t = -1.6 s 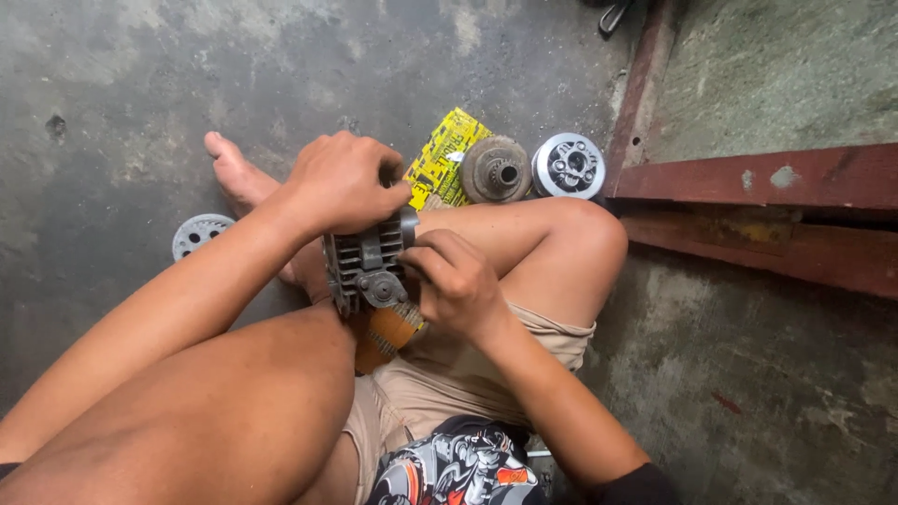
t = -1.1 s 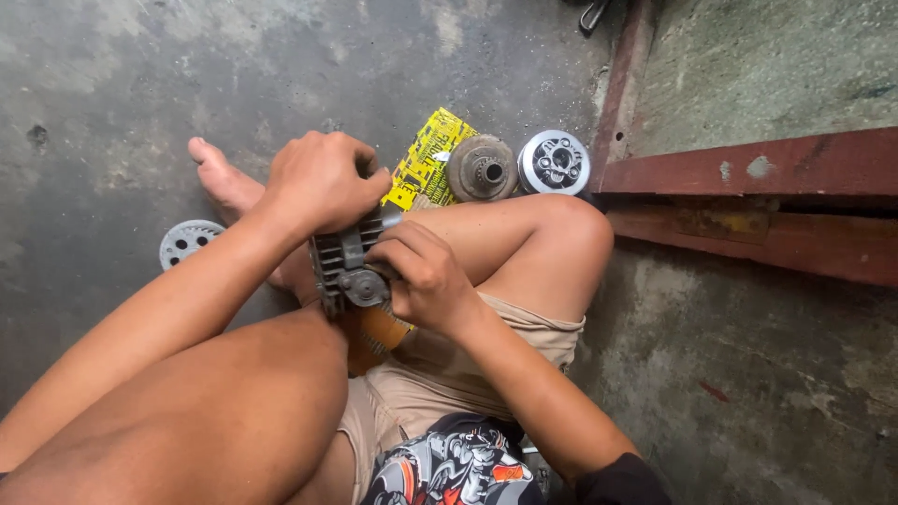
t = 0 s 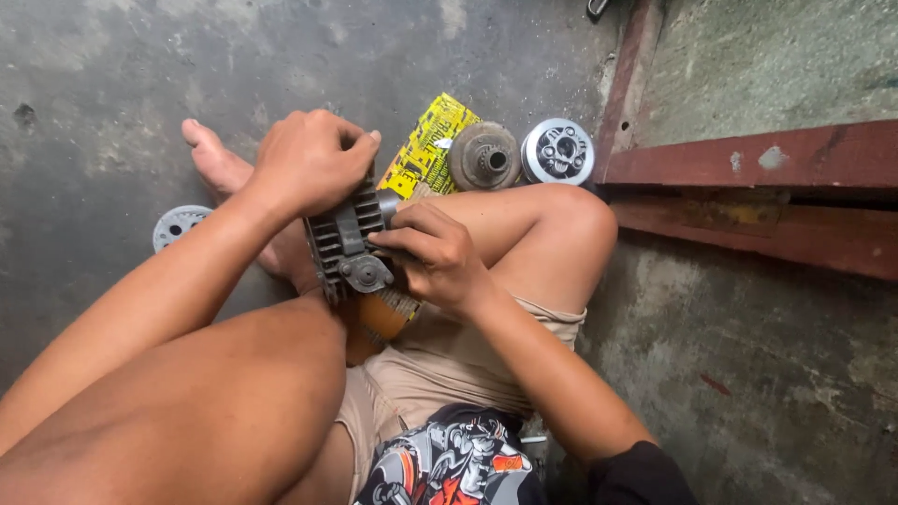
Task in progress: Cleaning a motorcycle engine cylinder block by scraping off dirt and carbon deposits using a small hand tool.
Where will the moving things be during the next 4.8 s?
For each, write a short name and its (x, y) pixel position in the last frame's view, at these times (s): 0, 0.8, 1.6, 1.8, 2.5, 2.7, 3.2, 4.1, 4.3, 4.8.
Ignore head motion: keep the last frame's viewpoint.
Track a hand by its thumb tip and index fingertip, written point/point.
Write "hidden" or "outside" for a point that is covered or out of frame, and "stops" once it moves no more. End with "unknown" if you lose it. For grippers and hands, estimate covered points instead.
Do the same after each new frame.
small dark scraping tool: (390, 252) (473, 215) (399, 252) (397, 254) (394, 250) (384, 258) (379, 256) (379, 257) (387, 258) (443, 215)
right hand: (373, 242)/(368, 237) (468, 207)/(458, 201) (389, 238)/(383, 240) (378, 241)/(378, 241) (386, 235)/(379, 240) (367, 242)/(366, 247) (366, 238)/(359, 246) (375, 239)/(364, 251) (389, 229)/(375, 247) (437, 203)/(431, 204)

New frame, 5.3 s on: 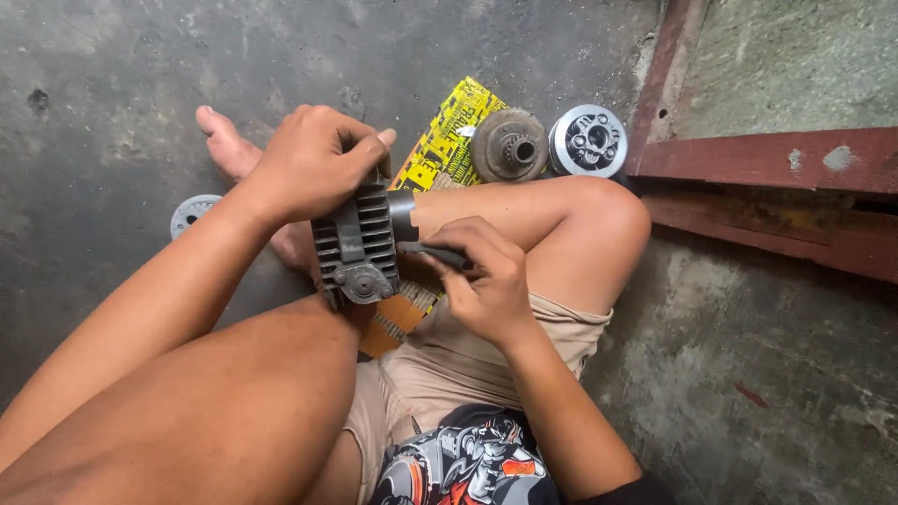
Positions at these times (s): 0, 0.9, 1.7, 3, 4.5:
small dark scraping tool: (436, 254) (406, 246) (400, 245) (389, 242) (418, 242)
left hand: (377, 142)/(373, 178) (373, 136)/(376, 171) (373, 136)/(379, 170) (374, 161)/(371, 163) (374, 170)/(377, 171)
right hand: (423, 253)/(425, 244) (404, 226)/(388, 233) (375, 240)/(381, 238) (390, 227)/(374, 236) (400, 235)/(401, 232)

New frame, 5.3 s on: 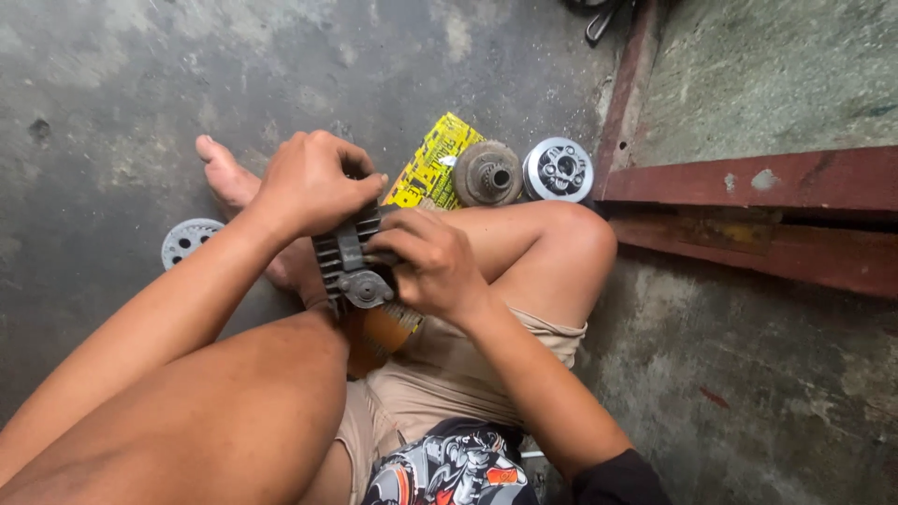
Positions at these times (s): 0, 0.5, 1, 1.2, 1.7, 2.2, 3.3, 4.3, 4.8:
small dark scraping tool: (382, 258) (389, 236) (374, 249) (387, 242) (390, 242) (376, 254) hidden (408, 237) (391, 237)
right hand: (392, 247)/(371, 245) (381, 231)/(377, 234) (374, 239)/(355, 244) (383, 231)/(370, 236) (374, 235)/(367, 234) (361, 243)/(352, 242) (442, 212)/(420, 223) (394, 229)/(389, 227) (389, 227)/(376, 228)

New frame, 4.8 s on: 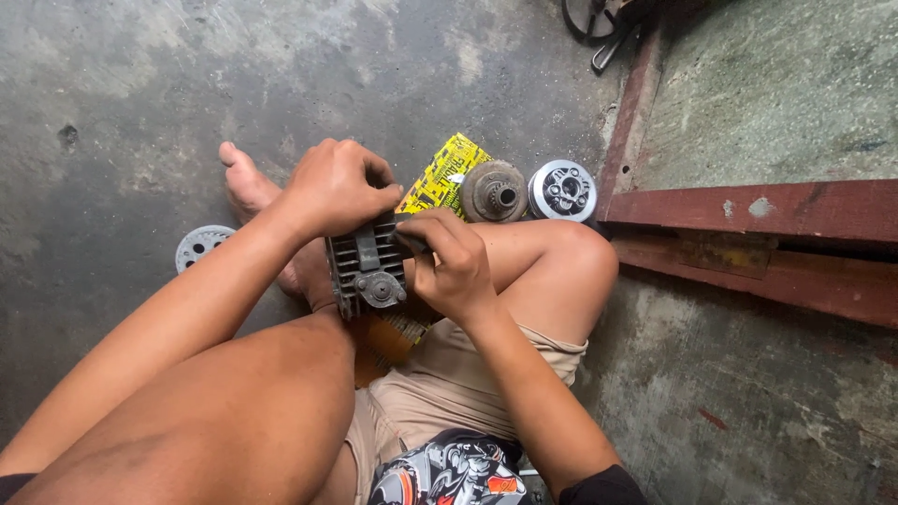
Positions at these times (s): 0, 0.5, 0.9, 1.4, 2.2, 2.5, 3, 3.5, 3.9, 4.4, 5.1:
small dark scraping tool: (410, 241) (398, 252) (406, 245) (401, 251) (389, 250) (396, 249) (388, 248) (406, 242) (399, 247) (459, 232) (424, 250)
left hand: (390, 193)/(386, 199) (392, 193)/(384, 197) (389, 192)/(383, 197) (403, 158)/(388, 206) (375, 115)/(387, 198) (376, 121)/(388, 198) (373, 123)/(385, 193) (373, 126)/(387, 191) (381, 131)/(386, 190) (399, 150)/(373, 211) (403, 157)/(368, 216)
right hand: (407, 232)/(396, 232) (407, 244)/(385, 241) (400, 243)/(393, 241) (407, 243)/(385, 243) (395, 244)/(374, 242) (407, 250)/(383, 244) (392, 243)/(371, 239) (391, 234)/(390, 232) (405, 232)/(396, 237) (442, 229)/(440, 224) (415, 244)/(413, 240)

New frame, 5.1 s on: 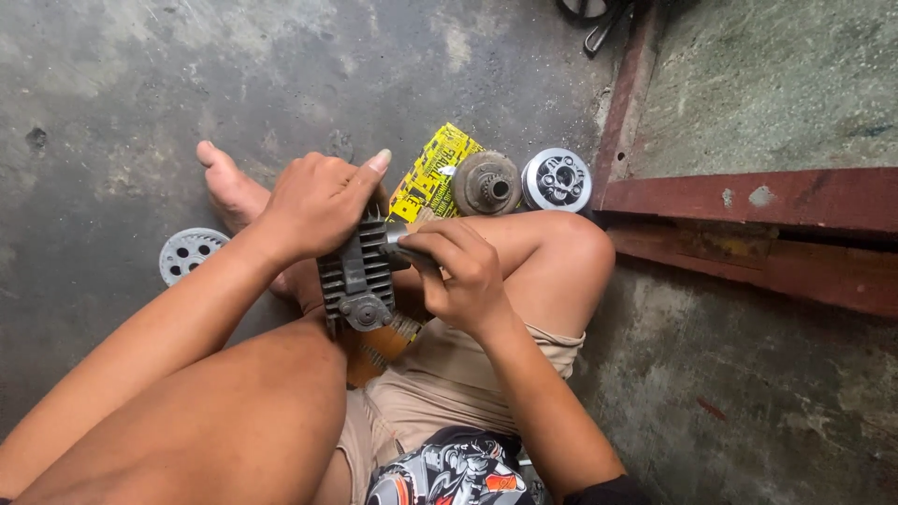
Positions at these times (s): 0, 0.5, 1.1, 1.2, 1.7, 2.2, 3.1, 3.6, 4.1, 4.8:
small dark scraping tool: (413, 254) (389, 259) (396, 244) (377, 256) (394, 236) (382, 245) (415, 240) (434, 237) (399, 237) (393, 236)
left hand: (387, 156)/(354, 218) (382, 152)/(368, 213) (380, 152)/(350, 212) (380, 154)/(349, 213) (370, 142)/(366, 202) (372, 140)/(359, 203) (363, 145)/(363, 198) (372, 145)/(372, 201) (376, 149)/(372, 201) (383, 160)/(360, 215)
right hand: (404, 248)/(400, 243) (401, 250)/(380, 246) (394, 239)/(385, 240) (382, 246)/(363, 245) (378, 227)/(378, 227) (366, 235)/(368, 237) (454, 222)/(437, 228) (418, 235)/(418, 230) (382, 230)/(381, 227) (376, 231)/(378, 230)

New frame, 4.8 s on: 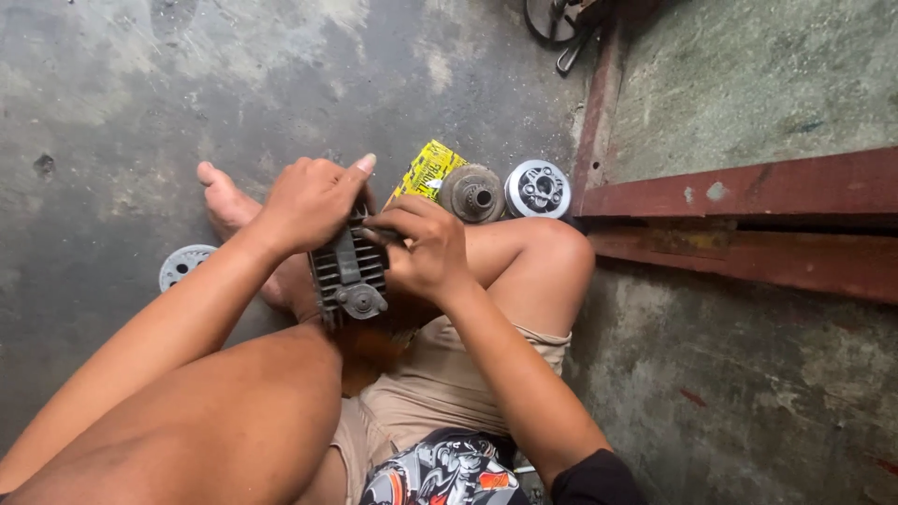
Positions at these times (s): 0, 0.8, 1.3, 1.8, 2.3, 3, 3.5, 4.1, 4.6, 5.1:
small dark scraping tool: (382, 236) (379, 238) (376, 237) (363, 241) (376, 240) (442, 248) (436, 245) (397, 241) (369, 249) (362, 243)
right hand: (366, 232)/(367, 230) (362, 231)/(364, 229) (359, 228)/(364, 232) (348, 233)/(353, 236) (364, 231)/(369, 234) (437, 253)/(432, 249) (421, 247)/(419, 241) (379, 239)/(378, 234) (356, 242)/(359, 242) (350, 234)/(352, 236)

